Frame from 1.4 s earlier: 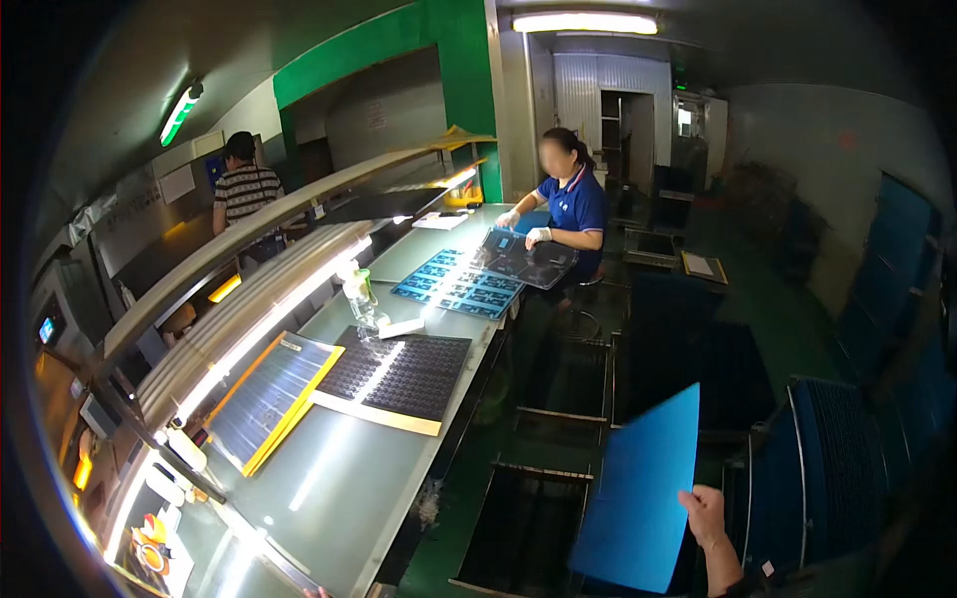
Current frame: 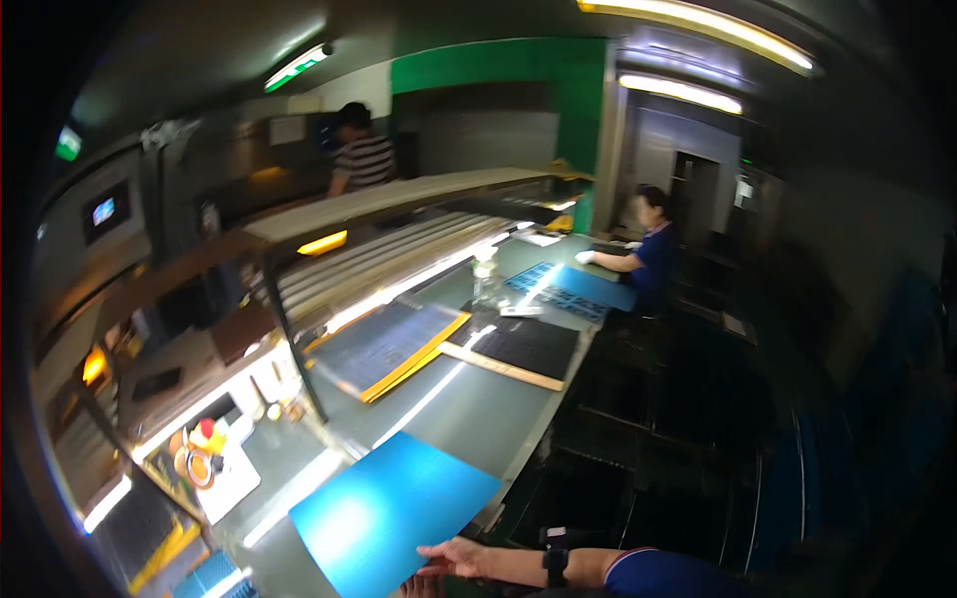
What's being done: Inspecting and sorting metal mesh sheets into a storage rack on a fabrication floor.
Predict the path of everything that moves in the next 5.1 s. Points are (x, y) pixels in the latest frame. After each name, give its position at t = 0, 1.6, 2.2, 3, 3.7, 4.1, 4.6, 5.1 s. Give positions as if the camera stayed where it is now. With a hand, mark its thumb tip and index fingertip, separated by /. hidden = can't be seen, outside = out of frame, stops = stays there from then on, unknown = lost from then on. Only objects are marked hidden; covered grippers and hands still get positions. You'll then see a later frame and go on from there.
blue metal sheet: (389, 513) (386, 480) (403, 463) (382, 492) (371, 507) stops
black patterned film: hidden hidden hidden hidden outside outside outside (168, 580)
left hand: (440, 589)/(428, 571) (300, 587)/(290, 579) (295, 576)/(278, 562) (307, 583)/(299, 583) outside outside outside outside
right hand: (419, 541)/(413, 540) (425, 505)/(423, 497) (436, 407)/(432, 398) (453, 535)/(437, 511) (371, 576)/(356, 566) outside outside (193, 597)/outside

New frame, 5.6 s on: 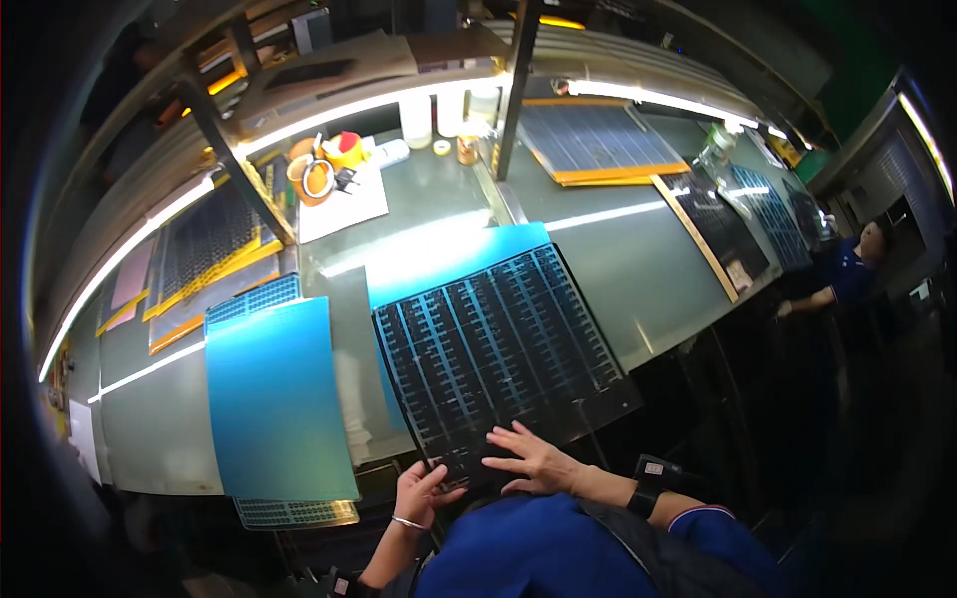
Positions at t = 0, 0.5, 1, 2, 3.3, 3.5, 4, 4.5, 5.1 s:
black patterned film: (501, 359) (499, 350) (475, 326) (486, 322) (461, 347) (485, 255) stops
left hand: (432, 462)/(443, 461) (411, 435)/(395, 406) (393, 420)/(398, 390) unknown
right hand: (511, 476)/(496, 456) (601, 393)/(597, 383) (583, 333)/(584, 320) (588, 331)/(589, 319) (537, 247)/(535, 233) (533, 251)/(536, 234) (530, 250)/(544, 231) (535, 317)/(548, 272) (559, 390)/(564, 327)

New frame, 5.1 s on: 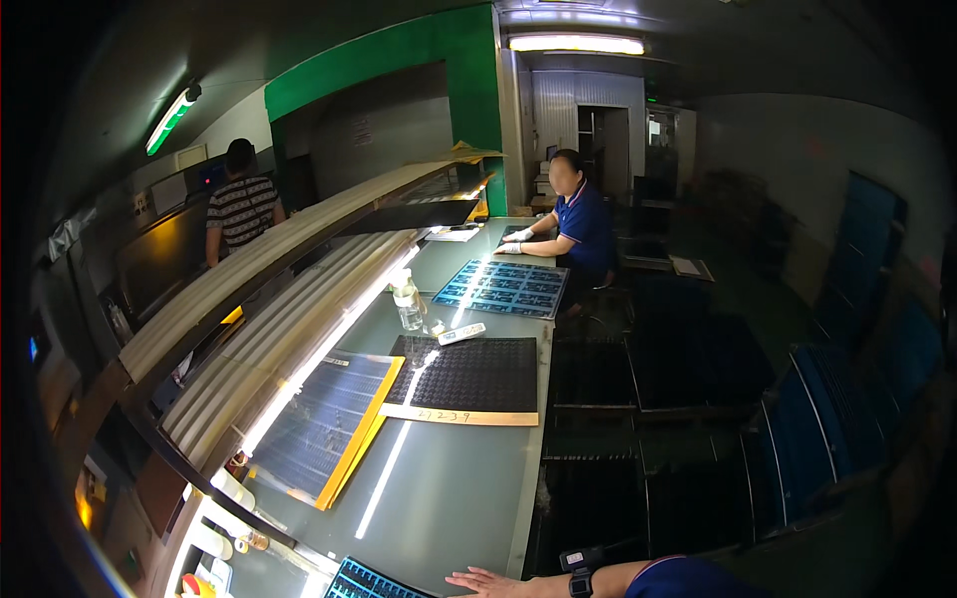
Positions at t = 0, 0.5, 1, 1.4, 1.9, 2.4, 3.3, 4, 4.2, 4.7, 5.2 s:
right hand: outside outside outside/(443, 594) outside outside/(359, 574) outside stops

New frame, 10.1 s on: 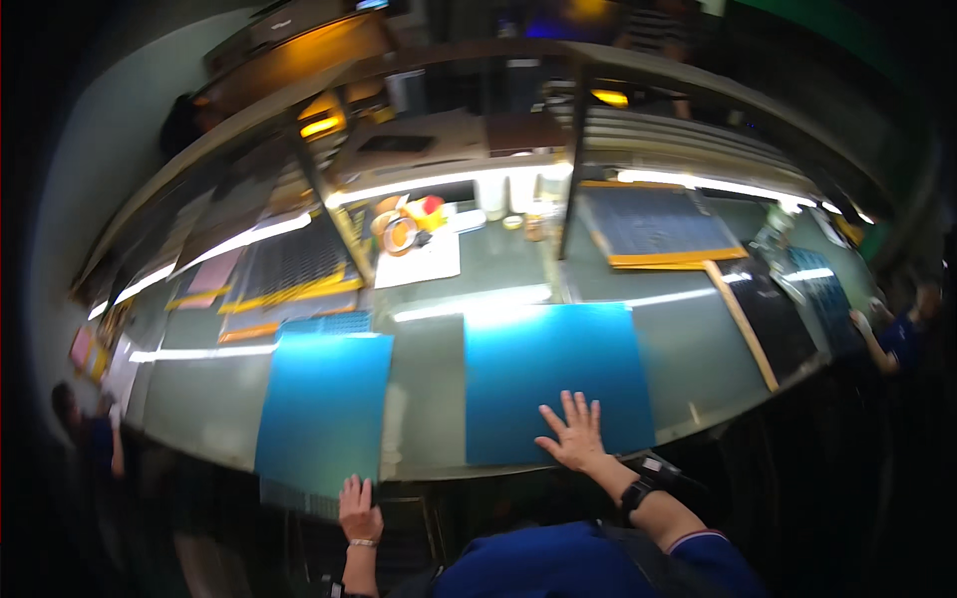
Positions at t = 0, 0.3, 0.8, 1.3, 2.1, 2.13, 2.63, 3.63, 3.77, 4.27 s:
blue metal sheet: (325, 414) (346, 363) (446, 370) (560, 372) (583, 387) (585, 387) (586, 382) (592, 383) (590, 385) (577, 386)
black patterned film: hidden hidden hidden (562, 366) (585, 381) (587, 381) (589, 377) (595, 378) (592, 379) (560, 370)
left hand: (375, 509)/(366, 482) (365, 506)/(357, 487) (400, 446)/(396, 436) (389, 425)/(386, 416) (554, 510)/(566, 490) (560, 516)/(573, 496) (565, 506)/(571, 487) (557, 505)/(566, 489) (548, 503)/(558, 488) (545, 464)/(531, 463)
right hand: (540, 440)/(545, 408) (522, 444)/(530, 415) (513, 463)/(514, 433) (648, 423)/(614, 427) (585, 447)/(569, 452) (585, 446)/(568, 450) (593, 441)/(565, 443) (605, 438)/(574, 439) (604, 440)/(574, 443) (569, 453)/(560, 457)

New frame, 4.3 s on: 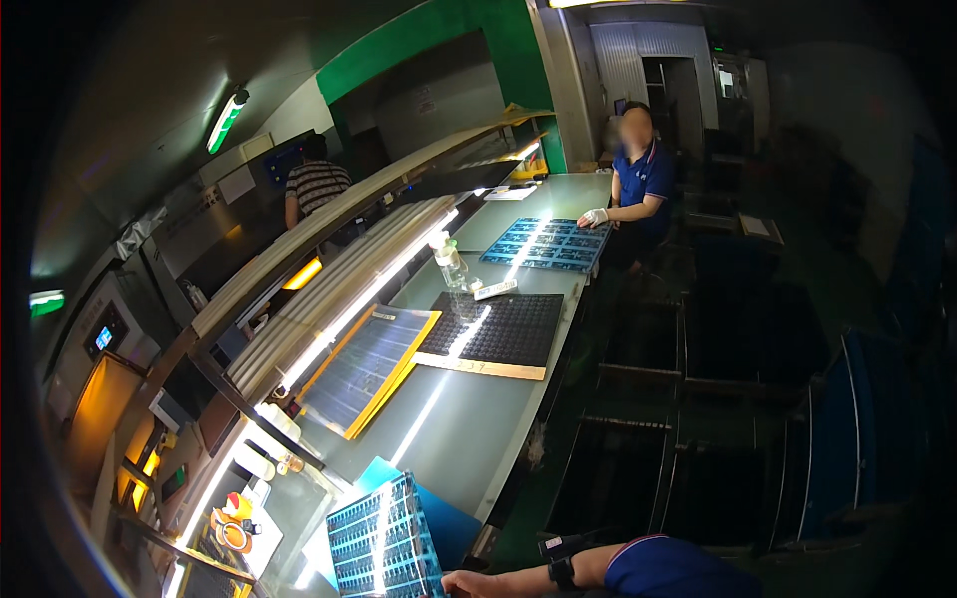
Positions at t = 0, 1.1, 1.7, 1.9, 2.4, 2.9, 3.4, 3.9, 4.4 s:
blue metal sheet: (389, 544) (775, 411) (722, 485) (720, 489) (717, 493) (707, 478) (692, 481) hidden hidden
black patterned film: (377, 541) (357, 575) hidden hidden hidden hidden hidden hidden (457, 551)
right hand: (432, 585)/(429, 593) (780, 457)/(783, 445) (723, 520)/(731, 508) (719, 522)/(727, 509) (715, 526)/(722, 514) (706, 504)/(713, 490) (696, 491)/(711, 478) (637, 529)/(635, 526) (525, 533)/(521, 536)

